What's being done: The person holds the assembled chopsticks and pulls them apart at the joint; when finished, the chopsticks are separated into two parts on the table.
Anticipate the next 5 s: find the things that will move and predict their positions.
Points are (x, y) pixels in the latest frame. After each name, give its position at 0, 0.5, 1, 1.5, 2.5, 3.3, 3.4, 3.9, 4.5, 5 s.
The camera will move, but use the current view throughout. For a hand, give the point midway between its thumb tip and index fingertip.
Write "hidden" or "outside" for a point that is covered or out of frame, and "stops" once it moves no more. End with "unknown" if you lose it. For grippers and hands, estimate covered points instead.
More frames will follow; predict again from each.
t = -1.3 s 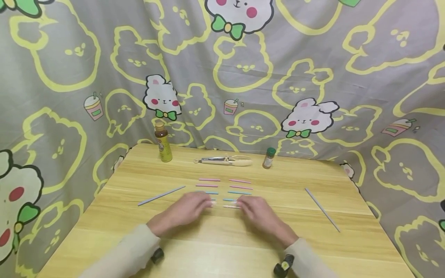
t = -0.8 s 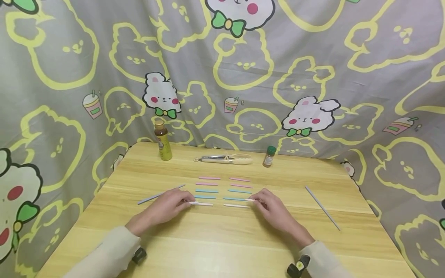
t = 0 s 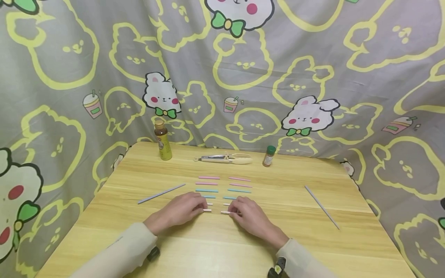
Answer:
purple chopstick half: (314, 197) (314, 197) (314, 197) (310, 196) (246, 185) (213, 207) (214, 207) (204, 202) (200, 215) (202, 220)
purple chopstick half: (331, 218) (331, 218) (329, 215) (327, 212) (265, 196) (232, 207) (232, 207) (242, 203) (237, 218) (232, 222)
left hand: (204, 211) (204, 212) (204, 212) (204, 212) (205, 209) (218, 209) (219, 209) (210, 208) (204, 218) (205, 221)
right hand: (229, 215) (248, 207) (315, 202) (329, 211) (265, 196) (227, 210) (227, 209) (235, 206) (236, 221) (232, 225)

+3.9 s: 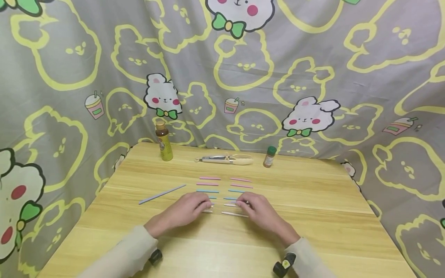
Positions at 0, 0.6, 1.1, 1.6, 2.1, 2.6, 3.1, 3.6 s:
purple chopstick half: (204, 202) (201, 215) (203, 220) stops
purple chopstick half: (243, 203) (238, 218) (232, 223) stops
purple chopstick half: (151, 199) (151, 199) (151, 199) (151, 199) (153, 197) (177, 204) (206, 216) (201, 213)
purple chopstick half: (174, 189) (174, 189) (174, 189) (174, 189) (175, 190) (199, 204) (228, 218) (239, 213)
left hand: (211, 208) (205, 218) (206, 222) (185, 201) (160, 197) (187, 205) (213, 218) (204, 218)
right hand: (236, 206) (236, 221) (232, 226) (232, 225) (232, 225) (230, 213) (228, 219) (239, 218)

